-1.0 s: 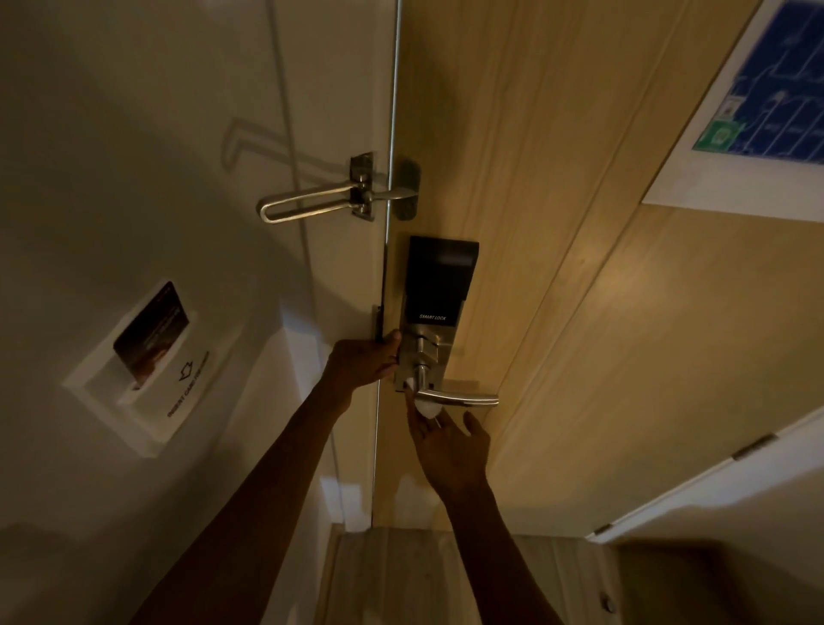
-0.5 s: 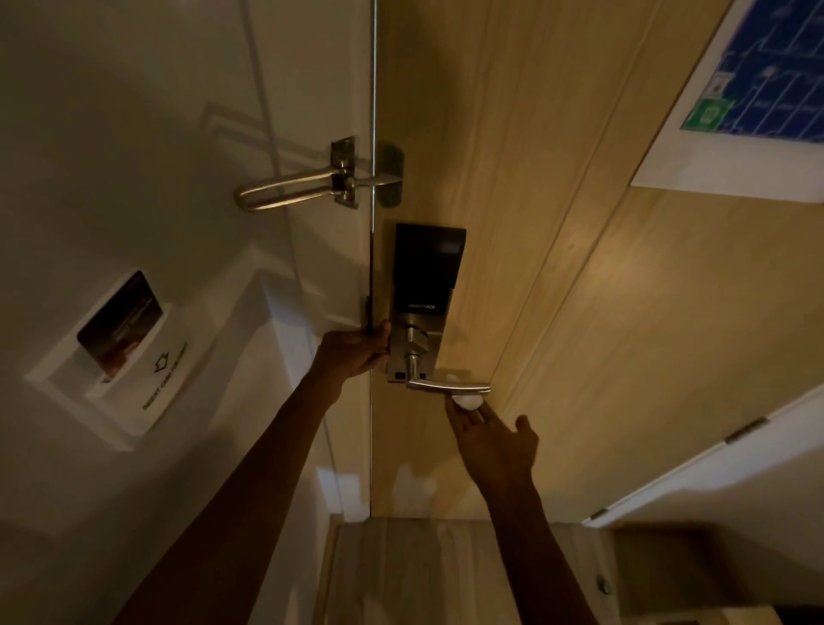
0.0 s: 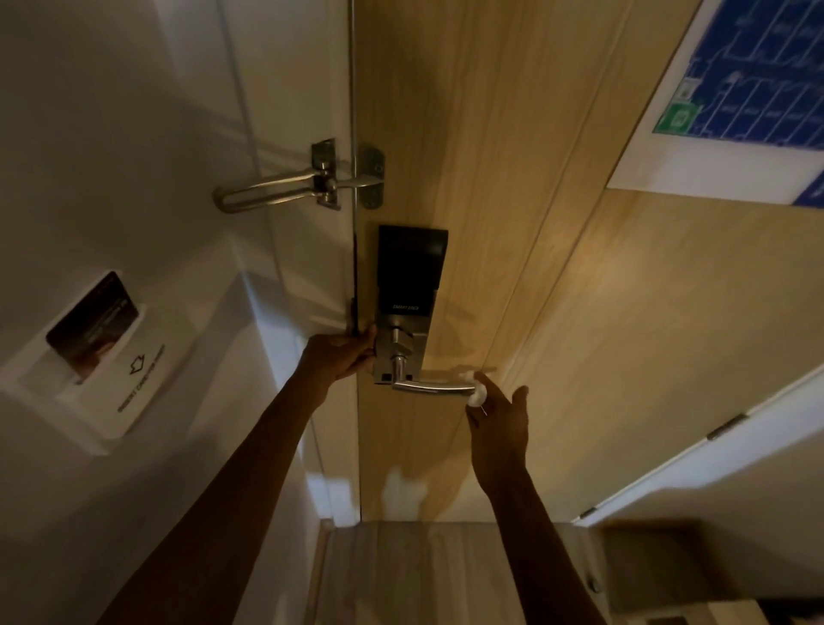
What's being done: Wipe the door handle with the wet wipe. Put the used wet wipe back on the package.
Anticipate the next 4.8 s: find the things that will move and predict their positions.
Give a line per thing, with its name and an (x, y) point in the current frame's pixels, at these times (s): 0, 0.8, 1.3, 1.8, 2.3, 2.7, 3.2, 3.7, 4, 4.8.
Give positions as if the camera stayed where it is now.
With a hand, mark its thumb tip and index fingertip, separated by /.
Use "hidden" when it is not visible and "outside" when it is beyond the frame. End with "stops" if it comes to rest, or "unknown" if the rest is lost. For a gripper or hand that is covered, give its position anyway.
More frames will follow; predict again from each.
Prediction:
white wet wipe: (476, 394) (453, 380) (459, 387) (419, 383) (441, 388) (450, 390) (488, 383) (619, 455) (800, 562) outside
left hand: (378, 329)/(375, 345) (376, 327)/(374, 343) (377, 329)/(373, 344) (376, 326)/(372, 344) (375, 327)/(372, 346) (374, 341)/(376, 356) (378, 358)/(382, 354) (513, 428)/(506, 436) (705, 522)/(678, 497) outside
right hand: (510, 388)/(481, 376) (459, 378)/(447, 361) (453, 389)/(446, 381) (415, 386)/(411, 380) (432, 394)/(431, 376) (440, 392)/(434, 384) (475, 384)/(478, 378) (603, 449)/(607, 444) (777, 559)/(804, 556) outside

